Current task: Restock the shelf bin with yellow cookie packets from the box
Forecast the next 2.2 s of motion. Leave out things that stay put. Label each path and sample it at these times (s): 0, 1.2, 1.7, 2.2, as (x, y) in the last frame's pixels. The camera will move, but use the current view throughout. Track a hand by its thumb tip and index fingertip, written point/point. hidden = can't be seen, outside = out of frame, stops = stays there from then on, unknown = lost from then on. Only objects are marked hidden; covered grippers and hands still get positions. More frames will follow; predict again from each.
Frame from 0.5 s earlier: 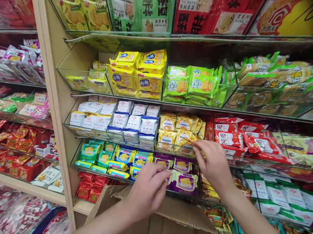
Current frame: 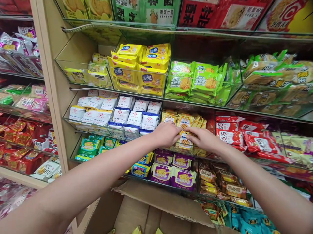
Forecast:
left hand: (182, 136)/(181, 132) outside unknown
right hand: (187, 136)/(182, 130) (178, 229)/(175, 230) unknown

